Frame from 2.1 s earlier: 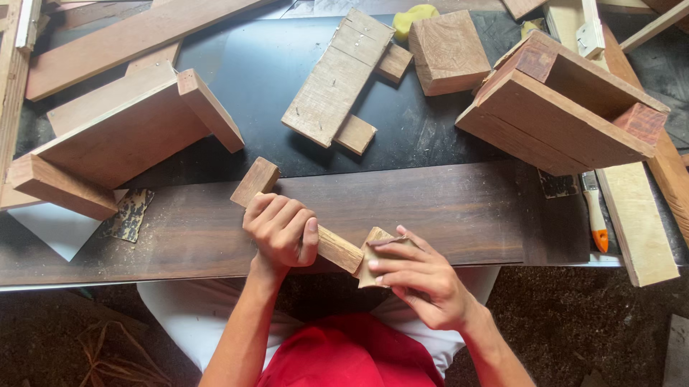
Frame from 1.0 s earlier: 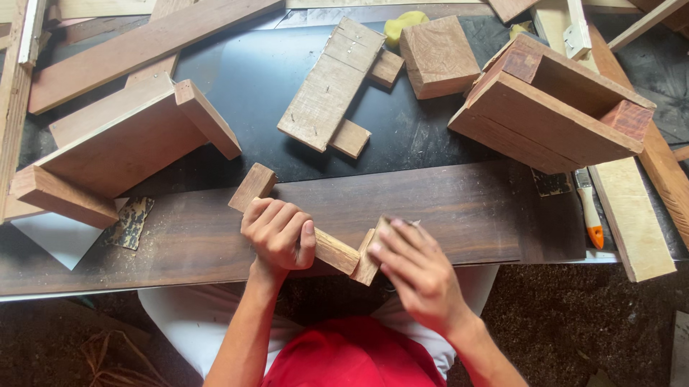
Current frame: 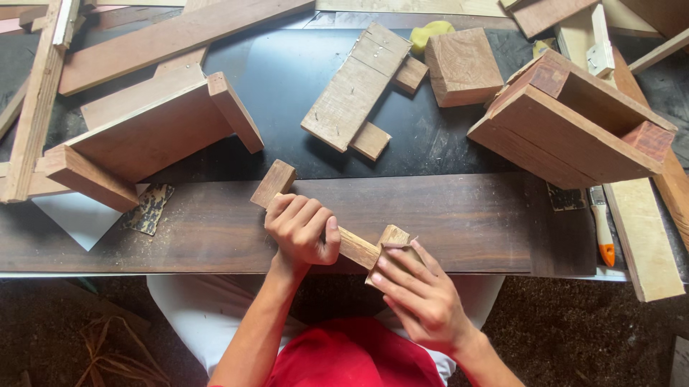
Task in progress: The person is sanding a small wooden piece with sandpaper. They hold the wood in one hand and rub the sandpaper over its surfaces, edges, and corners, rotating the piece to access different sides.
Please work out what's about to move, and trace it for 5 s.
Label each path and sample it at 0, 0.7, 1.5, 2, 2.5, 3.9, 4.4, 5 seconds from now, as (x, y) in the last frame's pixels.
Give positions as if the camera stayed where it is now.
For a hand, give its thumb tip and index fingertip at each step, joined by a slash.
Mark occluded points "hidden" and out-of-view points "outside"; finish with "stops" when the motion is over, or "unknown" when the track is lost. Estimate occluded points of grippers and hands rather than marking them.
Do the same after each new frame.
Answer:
folded sandpaper: (394, 263) (398, 252) (395, 261) (390, 270) (403, 252) (390, 270) (400, 236) (396, 231)
right hand: (388, 291)/(376, 274) (397, 284)/(384, 268) (386, 291)/(374, 275) (394, 300)/(374, 280) (398, 286)/(380, 263) (388, 289)/(373, 268) (402, 257)/(388, 233) (396, 251)/(387, 230)

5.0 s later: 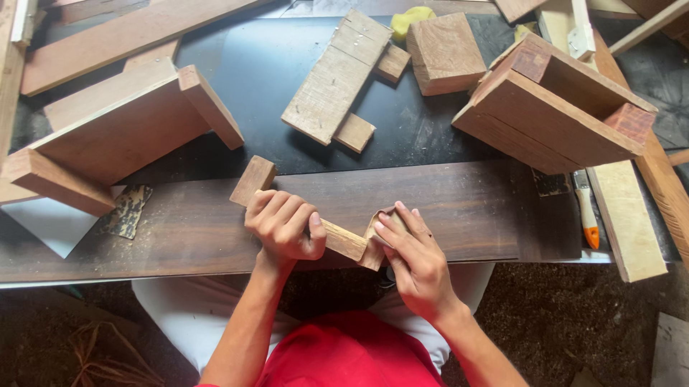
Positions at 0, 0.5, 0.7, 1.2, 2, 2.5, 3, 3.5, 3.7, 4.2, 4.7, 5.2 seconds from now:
wooden piece with block ends: (317, 227) (316, 228) (316, 230) (363, 246) (346, 229) (348, 211) (348, 211) (343, 218) (348, 211) (350, 214) (354, 200) (350, 207)
folded sandpaper: (388, 226) (365, 295) (402, 257) (454, 252) (355, 233) (369, 196) (361, 186) (347, 200) (344, 224) (352, 216) (340, 241) (374, 238)
left hand: (312, 212)/(308, 217) (313, 213)/(307, 219) (313, 212)/(305, 221) (317, 189)/(337, 213) (386, 214)/(353, 158) (378, 214)/(354, 169) (383, 206)/(356, 167) (392, 212)/(351, 166) (392, 218)/(350, 160) (391, 218)/(352, 160) (368, 204)/(349, 149) (317, 237)/(342, 160)
right hand: (388, 246)/(378, 225) (382, 318)/(360, 310) (424, 281)/(409, 257) (447, 281)/(451, 244) (371, 264)/(340, 253) (383, 221)/(350, 194) (375, 213)/(343, 188) (367, 229)/(338, 207) (370, 257)/(340, 243) (379, 242)/(348, 228) (363, 269)/(337, 273) (379, 267)/(365, 253)

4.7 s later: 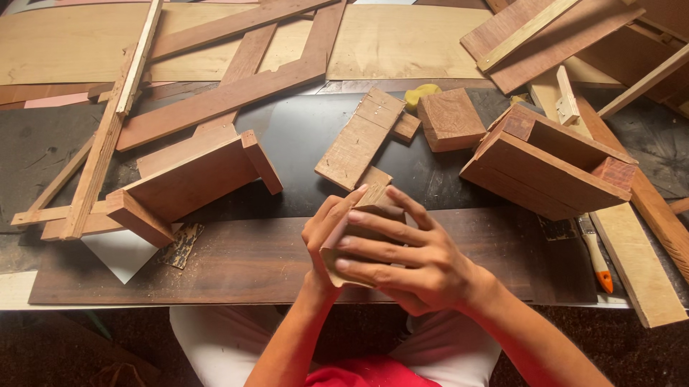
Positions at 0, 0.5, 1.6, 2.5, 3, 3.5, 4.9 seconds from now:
folded sandpaper: (351, 247) (379, 247) (364, 250) (385, 241) (379, 247) (378, 251) (372, 249)
left hand: (374, 219)/(361, 178) (332, 239)/(354, 186) (325, 233)/(346, 181) (333, 242)/(352, 189) stops
right hand: (369, 273)/(347, 272) (383, 273)/(370, 258) (368, 276)/(363, 247) (382, 263)/(381, 235) (381, 264)/(373, 237) (380, 274)/(371, 250) (379, 274)/(368, 253)

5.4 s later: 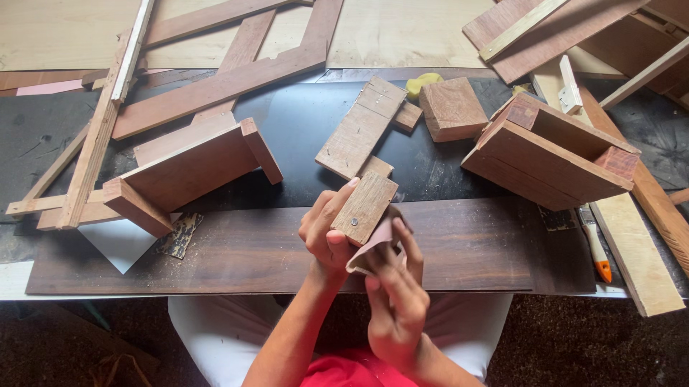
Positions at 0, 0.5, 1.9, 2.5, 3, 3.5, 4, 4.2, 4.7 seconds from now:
wooden piece with block ends: (362, 215) (366, 220) (364, 236) (350, 233) (375, 237) (390, 251) (397, 256) (396, 257) (398, 265)
folded sandpaper: (372, 247) (403, 199) (468, 239) (389, 213) (335, 206) (345, 217) (352, 217) (348, 212) (361, 216)
left hand: (332, 235)/(351, 178) (338, 234)/(354, 181) (331, 216)/(371, 208) (371, 223)/(354, 208) (300, 207)/(304, 202) (310, 197)/(333, 211) (315, 195)/(340, 213) (314, 195)/(337, 213) (336, 193)/(351, 218)
right hand: (372, 275)/(371, 246) (399, 232)/(398, 201) (469, 271)/(460, 248) (388, 245)/(389, 209) (342, 241)/(332, 213) (358, 248)/(344, 224) (362, 247)/(348, 223) (358, 246)/(345, 225) (364, 251)/(353, 229)

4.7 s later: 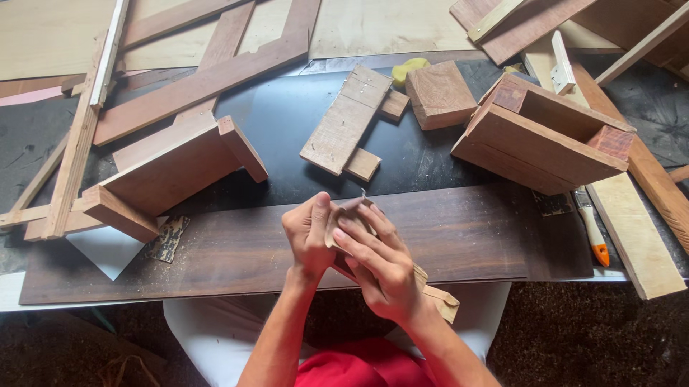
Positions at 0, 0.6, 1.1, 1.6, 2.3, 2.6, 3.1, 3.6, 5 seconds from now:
wooden piece with block ends: (388, 267) (380, 266) (383, 245) (383, 244) (388, 243) (383, 247) (380, 246) (380, 245) (375, 244)
folded sandpaper: (347, 218) (340, 216) (336, 205) (335, 200) (340, 196) (347, 206) (346, 208) (347, 213) (317, 197)
left hand: (321, 195)/(339, 219) (306, 181)/(332, 205) (295, 169)/(324, 190) (302, 172)/(329, 192) (301, 177)/(327, 197) (298, 179)/(325, 200) (295, 177)/(323, 196) (294, 173)/(321, 192) (286, 175)/(311, 197)
right hand: (352, 255)/(339, 233) (345, 249)/(328, 225) (345, 237)/(328, 212) (344, 231)/(328, 209) (345, 224)/(332, 202) (352, 235)/(339, 211) (350, 236)/(336, 214) (351, 237)/(337, 215) (324, 225)/(309, 204)

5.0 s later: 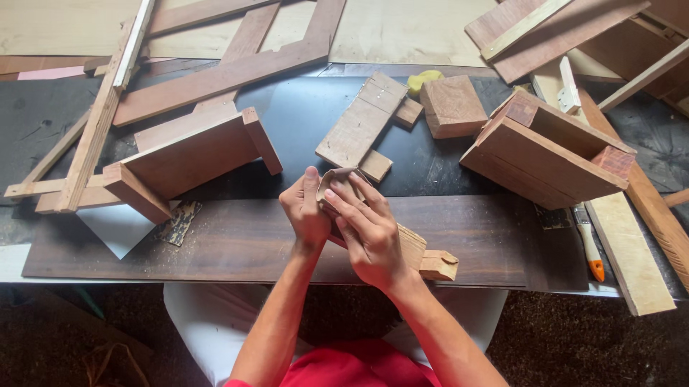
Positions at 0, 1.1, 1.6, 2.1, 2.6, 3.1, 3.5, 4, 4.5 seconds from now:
folded sandpaper: (338, 188) (388, 209) (409, 206) (392, 213) (404, 210) (416, 217) (385, 215) (377, 214) (395, 215)
left hand: (307, 167)/(328, 190) (299, 183)/(328, 198) (361, 235)/(349, 225) (358, 234)/(348, 226) stops
right hand: (342, 216)/(330, 194) (396, 238)/(388, 215) (406, 228)/(400, 210) (385, 232)/(388, 208) (373, 232)/(389, 213) (381, 233)/(400, 202) (362, 250)/(370, 213) (354, 250)/(360, 213) (363, 238)/(369, 210)

